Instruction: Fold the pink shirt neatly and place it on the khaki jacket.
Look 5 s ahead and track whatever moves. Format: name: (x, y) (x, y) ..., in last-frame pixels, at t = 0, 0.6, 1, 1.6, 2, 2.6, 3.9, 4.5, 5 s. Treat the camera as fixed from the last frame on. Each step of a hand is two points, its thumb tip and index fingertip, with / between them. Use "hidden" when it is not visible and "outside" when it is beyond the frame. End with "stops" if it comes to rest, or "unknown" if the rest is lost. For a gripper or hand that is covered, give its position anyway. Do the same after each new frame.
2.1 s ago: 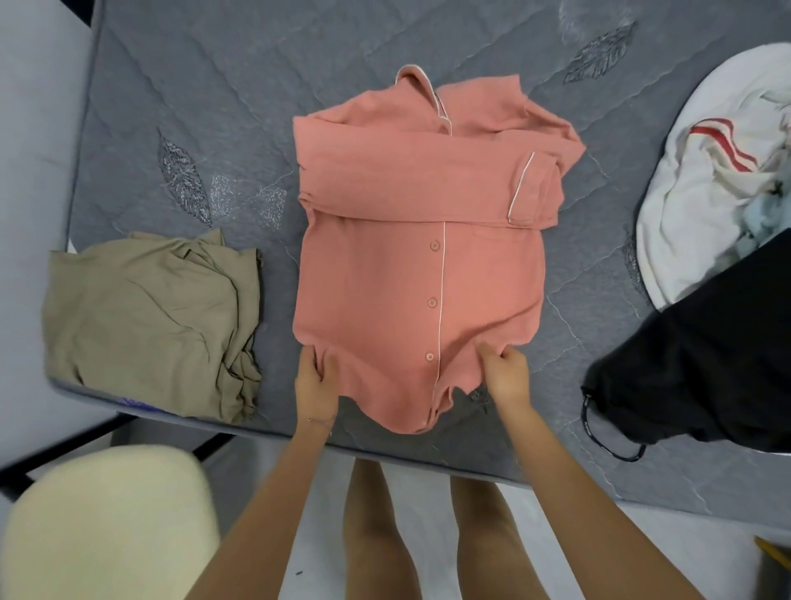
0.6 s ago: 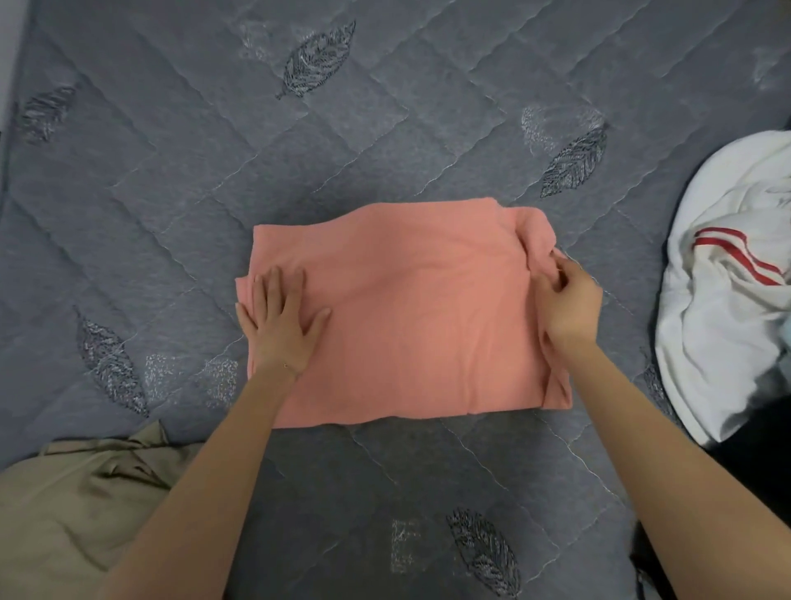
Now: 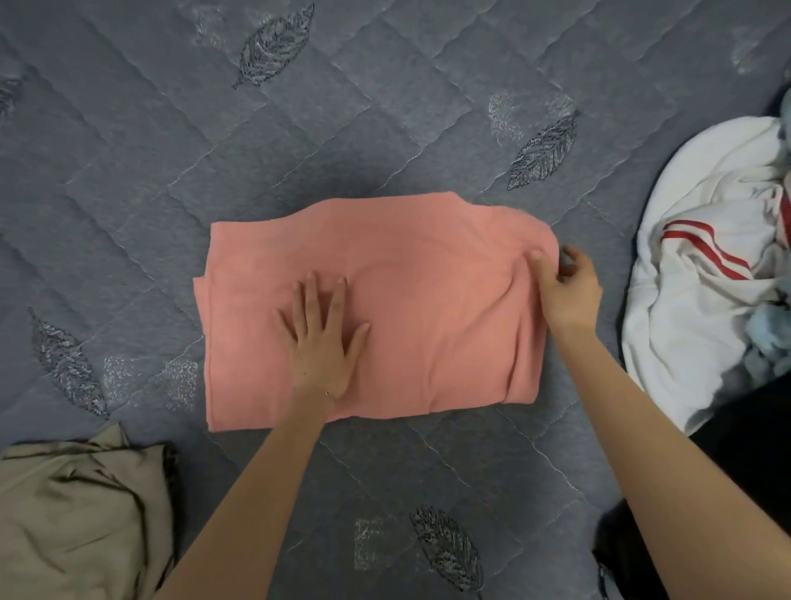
pink shirt: (377, 309) (363, 307) (363, 305) (363, 305) (368, 307) (368, 303) (351, 302) (349, 384) (341, 378)
left hand: (363, 322)/(336, 279) (509, 398)/(534, 365) (554, 361)/(548, 374) (460, 348)/(436, 306) (514, 401)/(497, 344) (453, 388)/(456, 383) (204, 375)/(227, 385) (187, 346)/(188, 373) (204, 409)/(193, 435)
right hand: (534, 254)/(555, 249) (551, 316)/(554, 329) (578, 304)/(576, 308) (554, 365)/(547, 366) (533, 281)/(556, 262) (466, 239)/(471, 243) (280, 274)/(295, 211) (342, 391)/(355, 384) (330, 366)/(341, 381)

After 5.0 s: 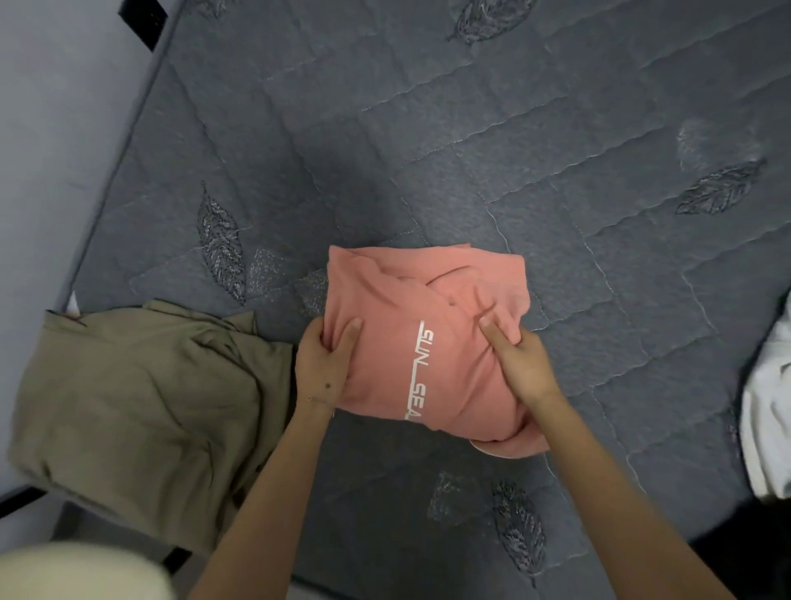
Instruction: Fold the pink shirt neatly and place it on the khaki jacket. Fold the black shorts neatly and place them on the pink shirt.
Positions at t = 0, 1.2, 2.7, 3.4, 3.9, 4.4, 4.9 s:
pink shirt: (430, 343) (119, 440) (154, 411) stops
black shorts with yellow print: (748, 550) (748, 550) (748, 550) (748, 550) (748, 550) outside outside
left hand: (357, 321)/(343, 340) outside outside outside outside outside outside
right hand: (482, 320)/(480, 338) (159, 430)/(150, 447) outside outside outside outside outside

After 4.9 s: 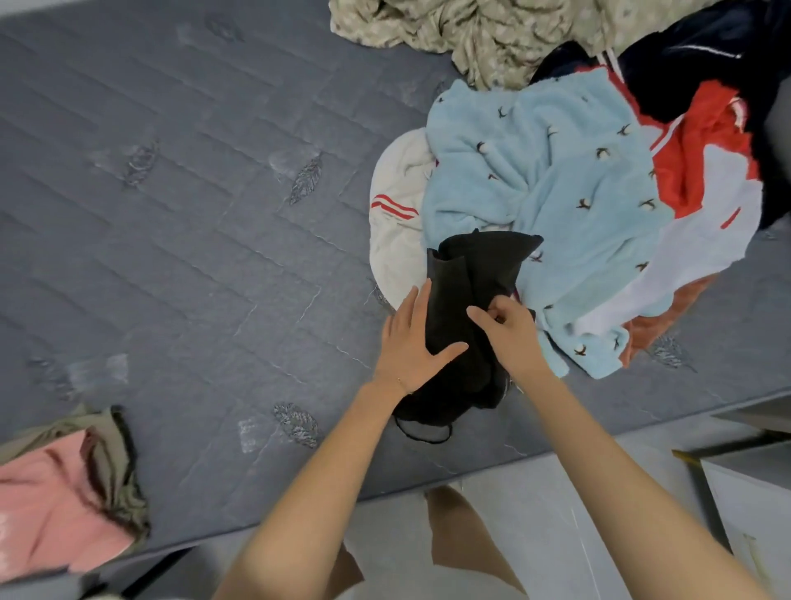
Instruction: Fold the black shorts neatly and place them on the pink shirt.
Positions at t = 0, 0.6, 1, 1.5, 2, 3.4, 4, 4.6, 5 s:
black shorts with yellow print: (463, 322) (187, 336) (172, 360) (166, 366) (120, 407) outside (32, 387) (131, 423) (119, 405)
left hand: (467, 337)/(427, 278) (156, 389)/(126, 340) (99, 385)/(87, 346) (103, 388)/(68, 332) (32, 369)/outside outside outside (37, 355)/(28, 363) outside
right hand: (470, 308)/(493, 325) (97, 380)/(109, 398) (110, 398)/(167, 337) (126, 364)/(138, 363) (8, 366)/(64, 371) (76, 420)/(99, 405) (30, 330)/(81, 334) (48, 374)/(47, 392) (93, 398)/(131, 388)

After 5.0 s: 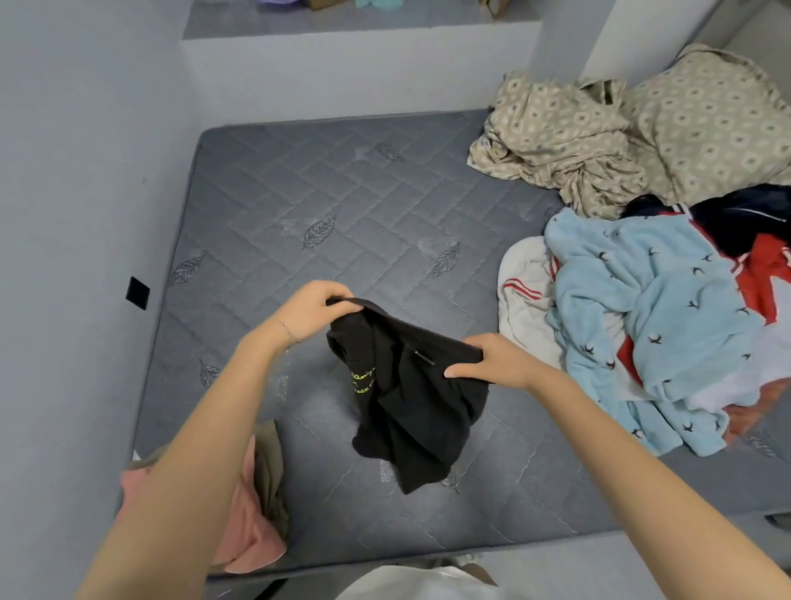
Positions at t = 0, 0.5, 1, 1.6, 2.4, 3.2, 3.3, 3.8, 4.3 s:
black shorts with yellow print: (410, 390) (416, 362) (417, 354) (409, 389) (477, 339) (444, 316) (434, 311) (411, 317) (426, 315)
left hand: (357, 307)/(350, 317) (348, 279)/(337, 299) (345, 272)/(340, 293) (421, 295)/(402, 316) (419, 365)/(418, 341) (297, 267)/(289, 262) (296, 255)/(290, 254) (286, 250)/(278, 247) (416, 268)/(410, 247)
right hand: (442, 372)/(452, 372) (487, 304)/(499, 312) (487, 288)/(503, 300) (407, 328)/(427, 316) (481, 242)/(504, 248) (571, 210)/(609, 230) (566, 208)/(600, 229) (526, 265)/(563, 268) (438, 241)/(439, 238)

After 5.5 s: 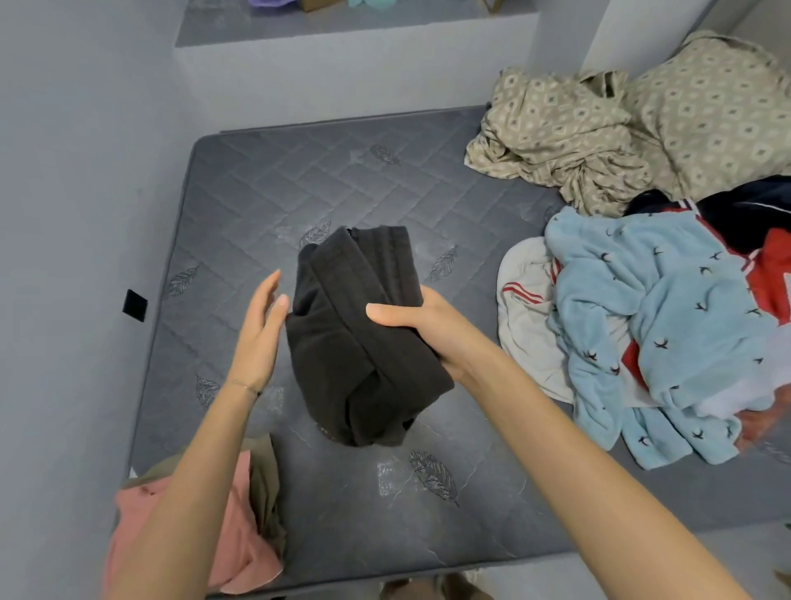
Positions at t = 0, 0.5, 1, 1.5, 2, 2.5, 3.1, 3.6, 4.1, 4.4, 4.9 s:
black shorts with yellow print: (361, 336) (418, 402) (417, 408) (419, 403) (395, 399) (361, 404) (359, 407) (357, 427) (314, 450) (235, 472) (150, 528)
left hand: (286, 297)/(282, 271) (401, 398)/(391, 376) (415, 419)/(395, 392) (489, 407)/(488, 401) (417, 408)/(414, 396) (329, 415)/(308, 391) (340, 444)/(304, 444) (349, 436)/(342, 444) (295, 466)/(271, 453) (208, 494)/(186, 479) (112, 539)/(104, 520)
right hand: (369, 318)/(364, 301) (500, 404)/(503, 408) (516, 410)/(518, 406) (504, 395)/(506, 391) (444, 399)/(441, 381) (370, 421)/(377, 390) (352, 376)/(366, 339) (357, 396)/(362, 393) (332, 437)/(337, 419) (259, 464)/(262, 442) (166, 520)/(178, 498)

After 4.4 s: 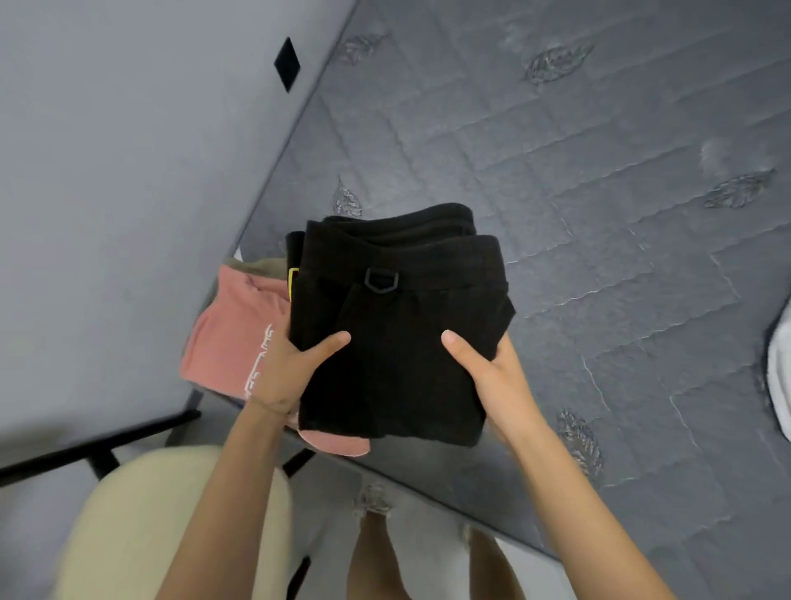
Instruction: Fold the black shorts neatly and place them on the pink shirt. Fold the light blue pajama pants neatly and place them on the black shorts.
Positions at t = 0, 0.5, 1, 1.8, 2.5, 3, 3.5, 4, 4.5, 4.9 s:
black shorts with yellow print: (395, 328) (287, 336) (301, 346) (282, 320) stops
left hand: (354, 337)/(331, 300) (216, 323)/(211, 293) (245, 314)/(207, 266) (494, 401)/(474, 324) outside outside outside outside outside outside
right hand: (441, 337)/(455, 309) (288, 338)/(310, 318) (321, 339)/(349, 334) (571, 439)/(639, 379) outside outside outside outside outside outside

